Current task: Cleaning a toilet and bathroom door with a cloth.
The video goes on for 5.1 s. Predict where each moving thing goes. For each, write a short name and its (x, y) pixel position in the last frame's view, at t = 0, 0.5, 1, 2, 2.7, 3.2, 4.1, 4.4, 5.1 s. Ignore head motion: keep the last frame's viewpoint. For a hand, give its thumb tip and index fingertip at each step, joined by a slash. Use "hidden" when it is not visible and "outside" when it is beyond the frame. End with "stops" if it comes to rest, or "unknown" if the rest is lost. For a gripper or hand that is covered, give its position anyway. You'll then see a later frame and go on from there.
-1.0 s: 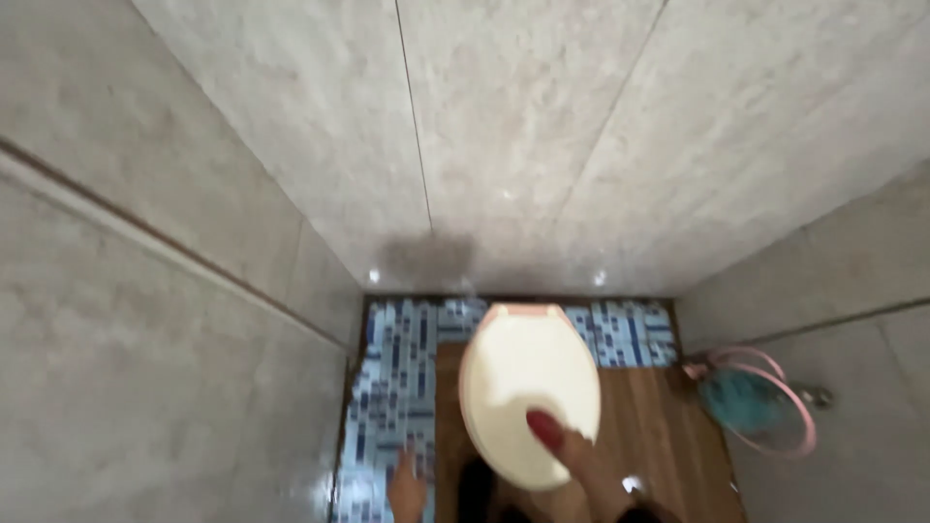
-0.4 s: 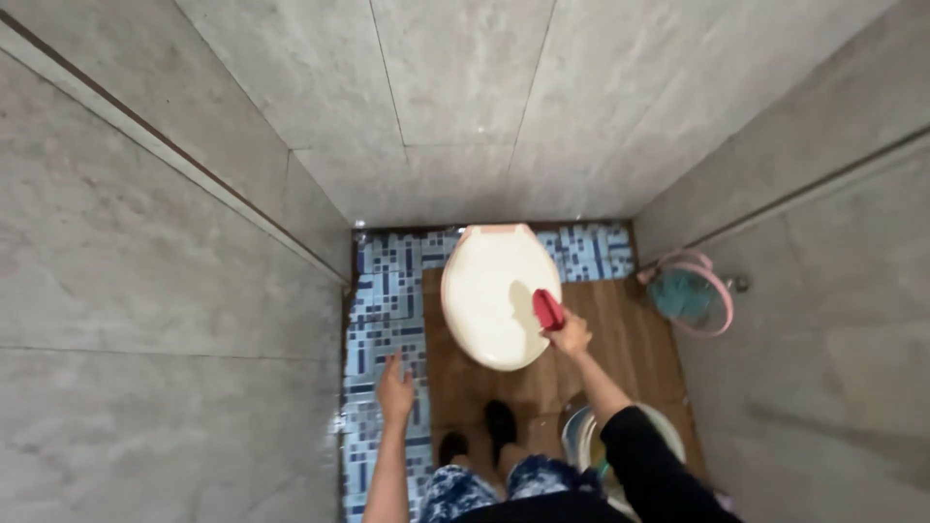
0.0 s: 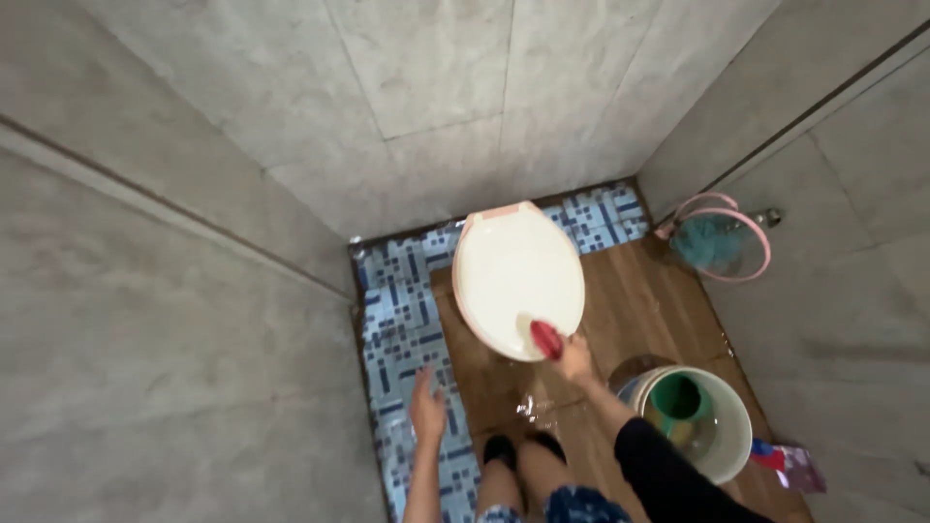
red scrub brush: (546, 340) (547, 332) (570, 283) (515, 220) (549, 278) (580, 277) (598, 348) (601, 337) (497, 279)
left hand: (438, 379)/(425, 353) (530, 349)/(512, 326) (535, 350)/(515, 320) (535, 347)/(520, 321) (528, 346)/(514, 325) (514, 341)/(490, 323) (516, 343)/(490, 323) (510, 346)/(485, 327) (499, 367)/(482, 352)
right hand: (546, 360)/(556, 329) (544, 347)/(554, 329) (566, 297)/(570, 275) (513, 234)/(512, 217) (553, 288)/(550, 273) (578, 291)/(585, 274) (589, 352)/(612, 341) (592, 343)/(614, 331) (499, 292)/(495, 275)

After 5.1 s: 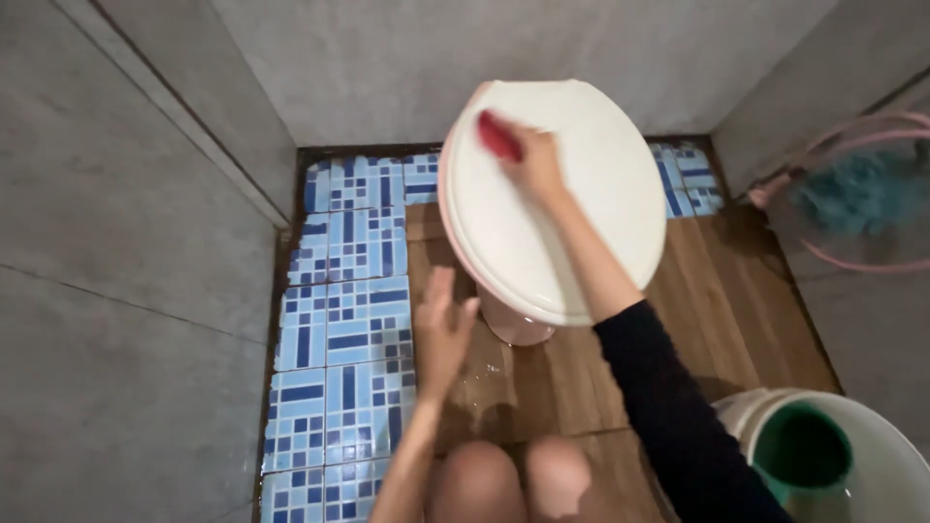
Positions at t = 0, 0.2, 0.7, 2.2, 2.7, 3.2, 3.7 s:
red scrub brush: (500, 138) (475, 181) (442, 159) (543, 152) (599, 101) (545, 141) (577, 106)
left hand: (475, 298)/(447, 268) (493, 282)/(464, 252) (505, 284)/(483, 261) (520, 276)/(485, 252) (520, 272)/(482, 241) (520, 259)/(466, 219) (521, 259)/(465, 215)
right hand: (499, 166)/(498, 125) (487, 196)/(476, 173) (446, 164)/(426, 135) (556, 159)/(558, 127) (578, 136)/(585, 100) (556, 166)/(554, 119) (578, 138)/(585, 98)

